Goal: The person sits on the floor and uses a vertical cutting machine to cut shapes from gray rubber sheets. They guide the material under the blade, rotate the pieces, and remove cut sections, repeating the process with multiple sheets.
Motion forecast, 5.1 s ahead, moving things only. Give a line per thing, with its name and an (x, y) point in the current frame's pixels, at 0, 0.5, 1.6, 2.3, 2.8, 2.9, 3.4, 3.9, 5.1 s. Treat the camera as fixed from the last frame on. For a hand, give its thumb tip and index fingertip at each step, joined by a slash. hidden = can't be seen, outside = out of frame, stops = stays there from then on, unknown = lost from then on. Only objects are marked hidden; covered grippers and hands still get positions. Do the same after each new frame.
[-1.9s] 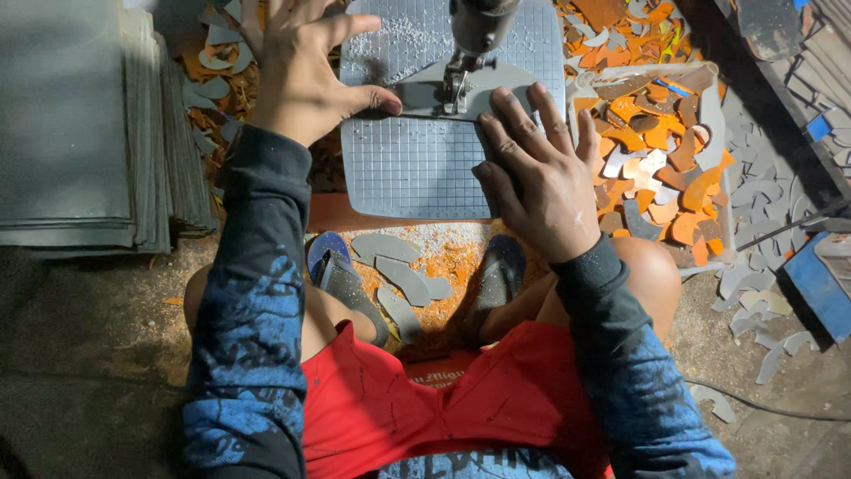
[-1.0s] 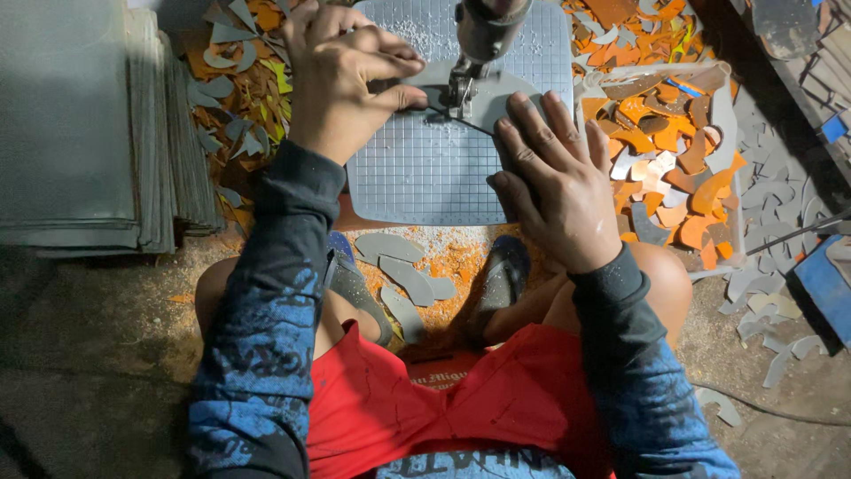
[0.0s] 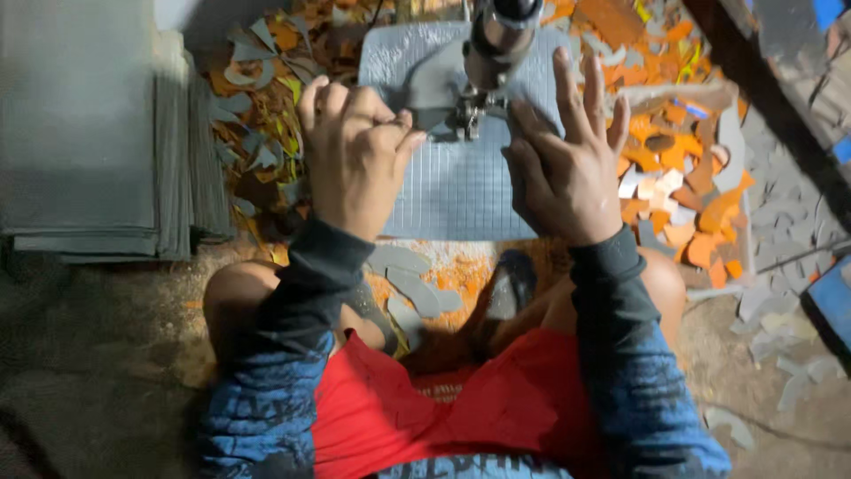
large curved gray rubber piece: (433, 82) (434, 138) (435, 120) (437, 119) (436, 116) (434, 115) (435, 107) (436, 99) (437, 92)
left hand: (419, 132)/(398, 128) (433, 219)/(437, 171) (442, 202)/(441, 146) (448, 196)/(432, 141) (443, 189)/(427, 138) (443, 188)/(428, 139) (442, 181)/(429, 133) (438, 177)/(426, 115) (436, 166)/(439, 74)
right hand: (516, 150)/(513, 107) (513, 196)/(517, 159) (454, 208)/(470, 166) (453, 211)/(472, 165) (446, 210)/(469, 160) (449, 214)/(469, 161) (440, 220)/(459, 171) (435, 217)/(461, 163) (429, 206)/(465, 146)

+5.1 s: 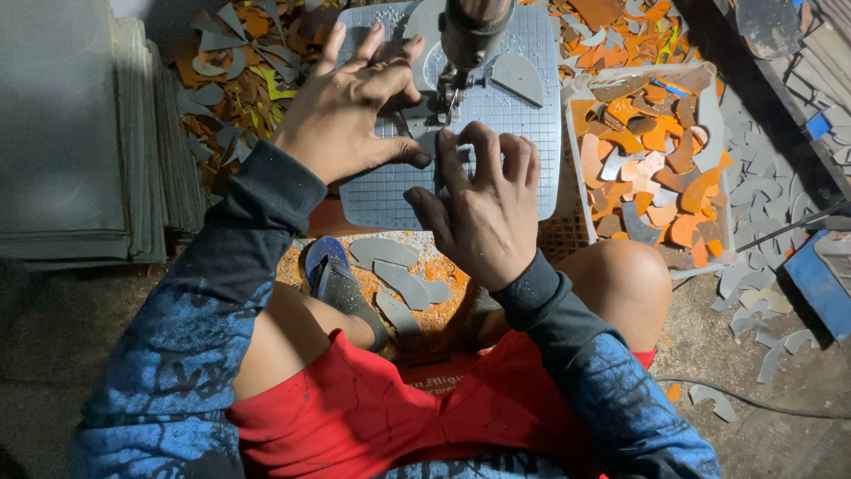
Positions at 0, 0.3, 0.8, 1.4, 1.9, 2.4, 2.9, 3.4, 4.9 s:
large curved gray rubber piece: (416, 77) (416, 76) (417, 73) (414, 70) (413, 65) (414, 62) (401, 67) stops
left hand: (419, 155)/(418, 59) (419, 154)/(404, 98) (426, 158)/(407, 91) (425, 149)/(416, 45) (423, 142)/(402, 84) (425, 134)/(412, 63) (421, 156)/(398, 91) (434, 153)/(403, 82) (429, 145)/(398, 84)
right hand: (413, 196)/(447, 133) (414, 196)/(445, 133) (407, 213)/(434, 151) (406, 206)/(434, 145) (404, 200)/(434, 137) (405, 194)/(432, 129) (413, 209)/(430, 153) (416, 208)/(437, 149) (413, 199)/(437, 138)

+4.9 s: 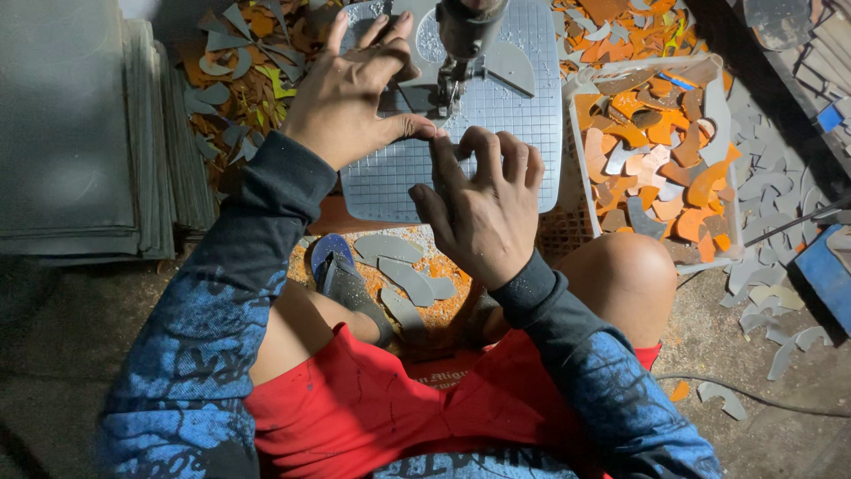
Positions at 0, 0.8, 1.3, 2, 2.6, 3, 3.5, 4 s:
large curved gray rubber piece: (406, 57) (405, 58) (405, 55) (405, 53) (402, 51) (371, 71) (377, 147) (436, 183)
small rounded gray rubber piece: (509, 67) (509, 67) (509, 67) (509, 67) (509, 67) (509, 67) (513, 73) (498, 165)
left hand: (432, 140)/(400, 79) (432, 136)/(397, 81) (433, 132)/(399, 79) (427, 126)/(398, 72) (435, 126)/(397, 64) (416, 131)/(382, 98) (414, 191)/(403, 156) (433, 205)/(414, 160)
right hand: (415, 192)/(438, 131) (413, 190)/(438, 130) (413, 188)/(438, 128) (412, 185)/(437, 124) (414, 184)/(438, 124) (420, 186)/(438, 139) (510, 124)/(525, 70) (494, 201)/(505, 151)

